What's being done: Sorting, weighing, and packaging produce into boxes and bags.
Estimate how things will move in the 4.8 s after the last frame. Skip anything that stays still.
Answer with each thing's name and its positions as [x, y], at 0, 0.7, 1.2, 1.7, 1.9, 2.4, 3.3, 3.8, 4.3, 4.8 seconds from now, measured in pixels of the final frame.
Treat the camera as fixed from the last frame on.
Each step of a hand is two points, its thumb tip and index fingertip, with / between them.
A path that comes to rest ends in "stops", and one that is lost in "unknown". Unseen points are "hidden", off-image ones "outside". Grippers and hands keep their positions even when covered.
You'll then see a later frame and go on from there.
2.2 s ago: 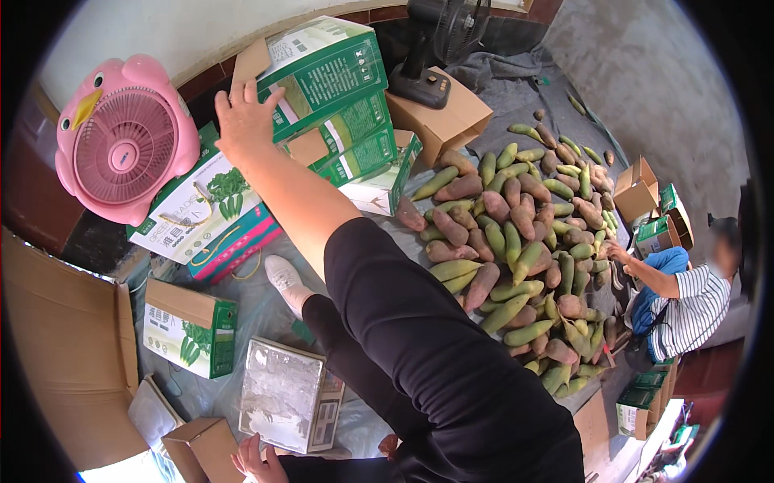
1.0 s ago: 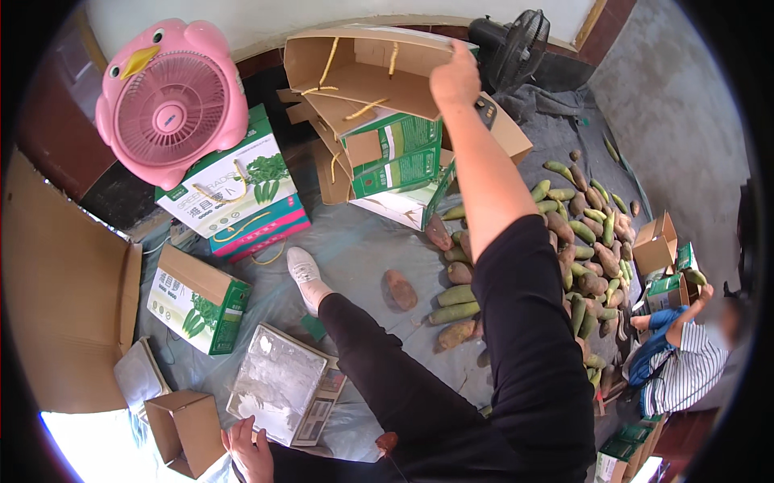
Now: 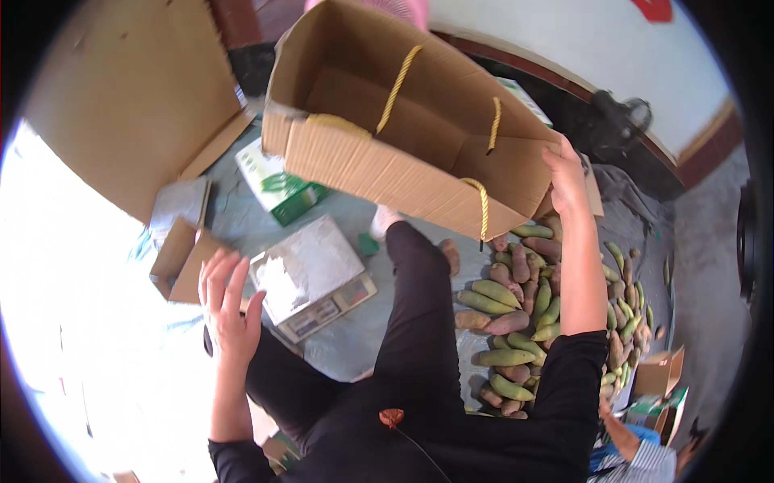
green-printed cardboard box with yellow rope handles: [405, 127] [293, 272] [293, 274] [298, 272] [297, 273] [294, 262] [285, 261] [282, 259] [286, 258] [293, 257]
left hand: [257, 293]/[246, 263] [273, 329]/[270, 307] [330, 306]/[334, 276] [312, 260]/[308, 238] [302, 275]/[295, 258] [276, 309]/[273, 300] [258, 299]/[255, 292] [257, 299]/[254, 291] [258, 299]/[255, 292] [270, 304]/[266, 296]
right hand: [543, 148]/[541, 129] [360, 207]/[350, 201] [350, 214]/[344, 208] [352, 215]/[346, 207] [352, 216]/[345, 208] [345, 192]/[346, 182] [450, 386]/[448, 384] [520, 355]/[531, 362] [515, 347]/[523, 357] [503, 340]/[518, 336]

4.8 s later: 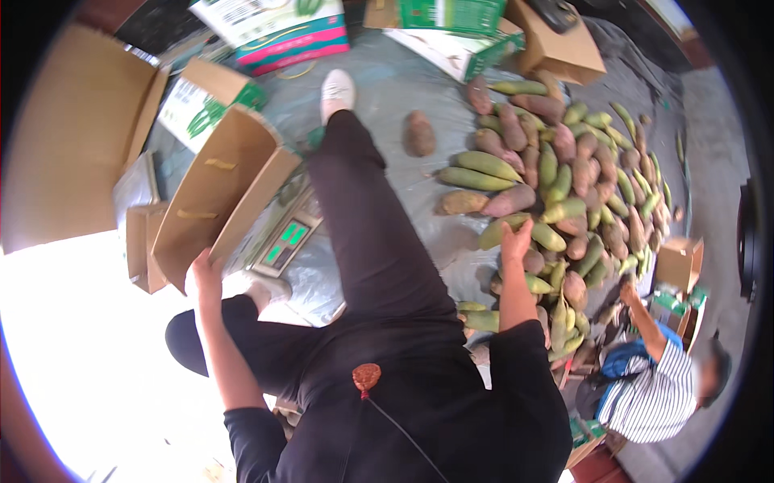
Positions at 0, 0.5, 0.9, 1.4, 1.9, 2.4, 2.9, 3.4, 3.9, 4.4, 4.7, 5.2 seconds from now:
green radish: [502, 231] [363, 71] [188, 198] hidden hidden hidden hidden [240, 193] stops
green radish: [520, 276] [520, 276] [520, 276] [520, 276] [520, 276] [520, 276] [531, 282] [505, 203] [246, 106] [258, 172] stops
right hand: [504, 223]/[523, 217] [391, 65]/[408, 15] [196, 201]/[184, 189] [210, 211]/[201, 197] [485, 212]/[487, 203] [501, 282]/[502, 265] [511, 274]/[510, 264] [521, 211]/[533, 192] [285, 96]/[280, 51] [304, 128]/[309, 104] [487, 223]/[490, 213] [467, 322]/[466, 311]

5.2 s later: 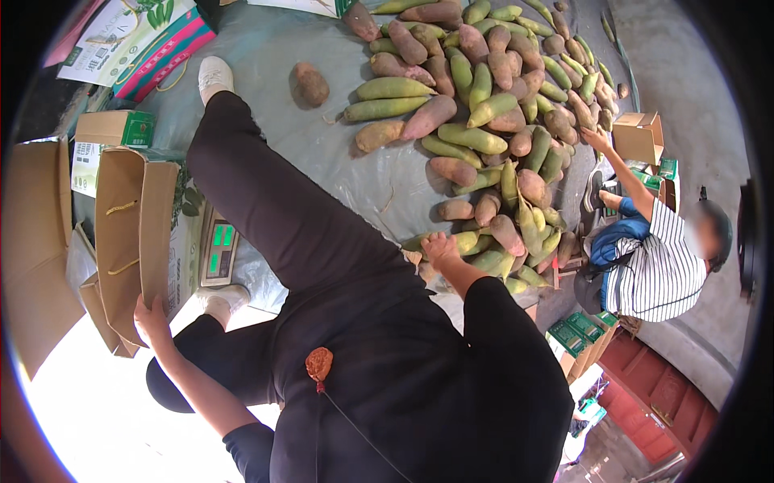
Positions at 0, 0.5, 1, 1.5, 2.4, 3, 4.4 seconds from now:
green radish: [461, 243] [444, 219] [252, 59] [90, 276] hidden hidden [160, 254]
left hand: [154, 297]/[149, 291] [166, 295]/[155, 288] [170, 298]/[168, 288] [168, 297]/[171, 293] [165, 286]/[159, 281] [161, 299]/[155, 295] [167, 296]/[166, 286]
right hand: [432, 256]/[427, 244] [441, 214]/[445, 192] [325, 37]/outside [110, 273]/[82, 258] [374, 100]/[377, 95] [473, 117]/[472, 124] [208, 95]/[209, 114]

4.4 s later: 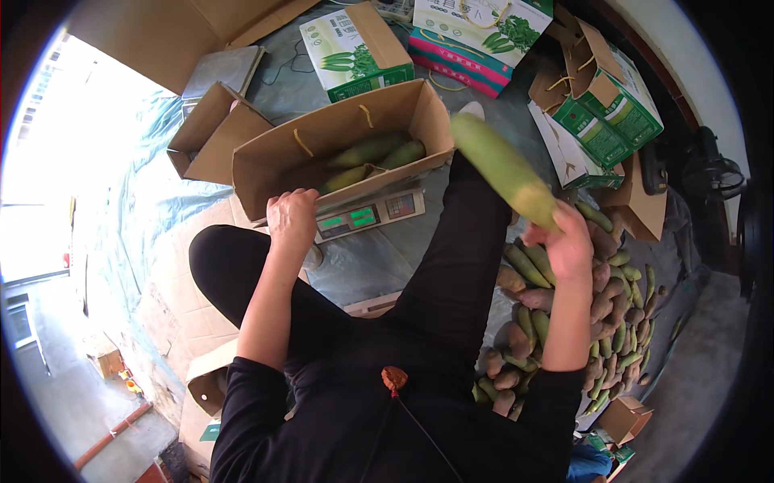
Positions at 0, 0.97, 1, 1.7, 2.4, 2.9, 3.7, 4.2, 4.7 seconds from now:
green-printed cardboard box with yellow rope handles: [342, 151] [340, 150] [361, 152] [325, 151] [336, 148] [339, 149] [335, 150] [331, 146] [328, 145]
green radish: [504, 170] [330, 158] stops
yellowish-brown sweet potato: [510, 279] [510, 279] [510, 279] [499, 278] [497, 280] [518, 187] hidden hidden hidden
left hand: [309, 205]/[316, 200] [313, 201]/[310, 190] [320, 200]/[317, 190] [288, 199]/[282, 190] [294, 199]/[293, 190] [304, 209]/[305, 198] [295, 198]/[292, 186] [292, 193]/[287, 180] [288, 204]/[284, 185]
right hand: [558, 210]/[534, 205] [512, 280]/[510, 279] [508, 297]/[507, 297] [502, 268]/[494, 276] [501, 281]/[491, 283] [544, 218]/[523, 186] [481, 202]/[478, 188] [530, 341]/[540, 339] [501, 344]/[519, 340]

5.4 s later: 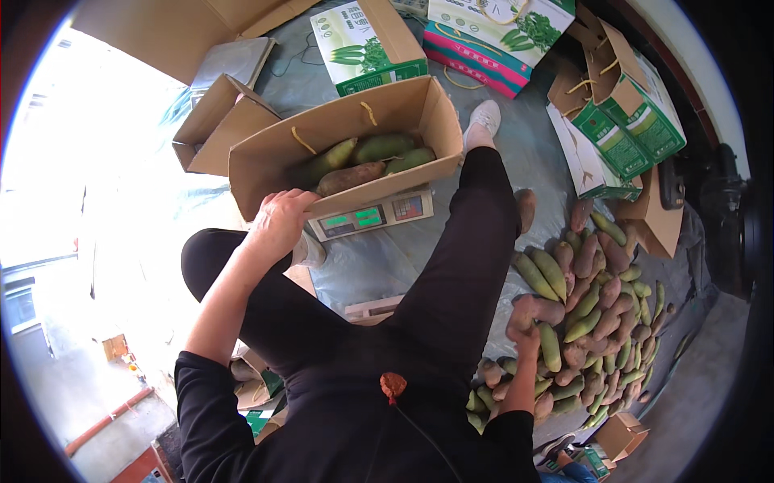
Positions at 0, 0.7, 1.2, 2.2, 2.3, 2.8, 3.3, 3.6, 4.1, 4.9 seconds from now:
green-printed cardboard box with yellow rope handles: [345, 147] [341, 158] [352, 154] [325, 143] [327, 141] [334, 148] [348, 152] [345, 156] [340, 157] [347, 153]
reddish-brown sweet potato: [524, 314] [455, 121] [395, 139] stops
green radish: [472, 362] [472, 362] [472, 362] [472, 362] [472, 362] [471, 340] [493, 308] [513, 273] [564, 154] [329, 154]
left hand: [305, 211]/[314, 202] [252, 189]/[242, 155] [247, 181]/[236, 156] [228, 154]/[222, 144] [229, 156]/[224, 144] [231, 164]/[219, 147] [249, 176]/[238, 147] [258, 202]/[232, 144] [258, 214]/[237, 142] [248, 209]/[238, 141]
right hand: [511, 332]/[524, 322] [457, 157]/[462, 95] [483, 137]/[494, 99] [459, 364]/[467, 366] [462, 362]/[472, 366] [461, 338]/[463, 338] [480, 331]/[481, 329] [512, 326]/[519, 318] [624, 198]/[638, 180] [570, 190]/[575, 183]

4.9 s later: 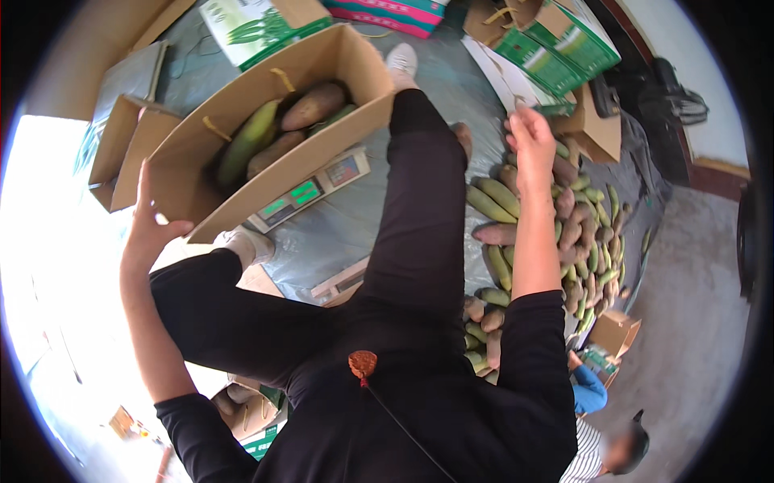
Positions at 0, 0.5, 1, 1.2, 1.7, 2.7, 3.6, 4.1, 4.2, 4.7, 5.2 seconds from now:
green-printed cardboard box with yellow rope handles: [270, 133] [265, 132] [260, 139] [272, 136] [270, 136] [271, 135] [255, 132] [245, 135] [252, 136] [262, 131] [271, 134]
plump brown sweet potato: [462, 141] [462, 141] [462, 141] [461, 143] [469, 135] [233, 170] stops
left hand: [183, 228]/[151, 159] [166, 187]/[134, 157] [157, 185]/[125, 160] [166, 180]/[133, 148] [177, 177]/[133, 147] [184, 176]/[140, 144] [156, 168]/[127, 144] [145, 166]/[116, 152] [147, 169]/[120, 149] [158, 163]/[124, 151] [167, 157]/[130, 145]
right hand: [514, 117]/[516, 109] [477, 219]/[480, 217] [453, 163]/[478, 155] [453, 158]/[482, 148] [465, 146]/[482, 146] [241, 172]/[221, 117] [455, 295]/[459, 284] [473, 225]/[479, 212] [477, 211]/[479, 194] [466, 213]/[464, 207] [491, 220]/[491, 201]

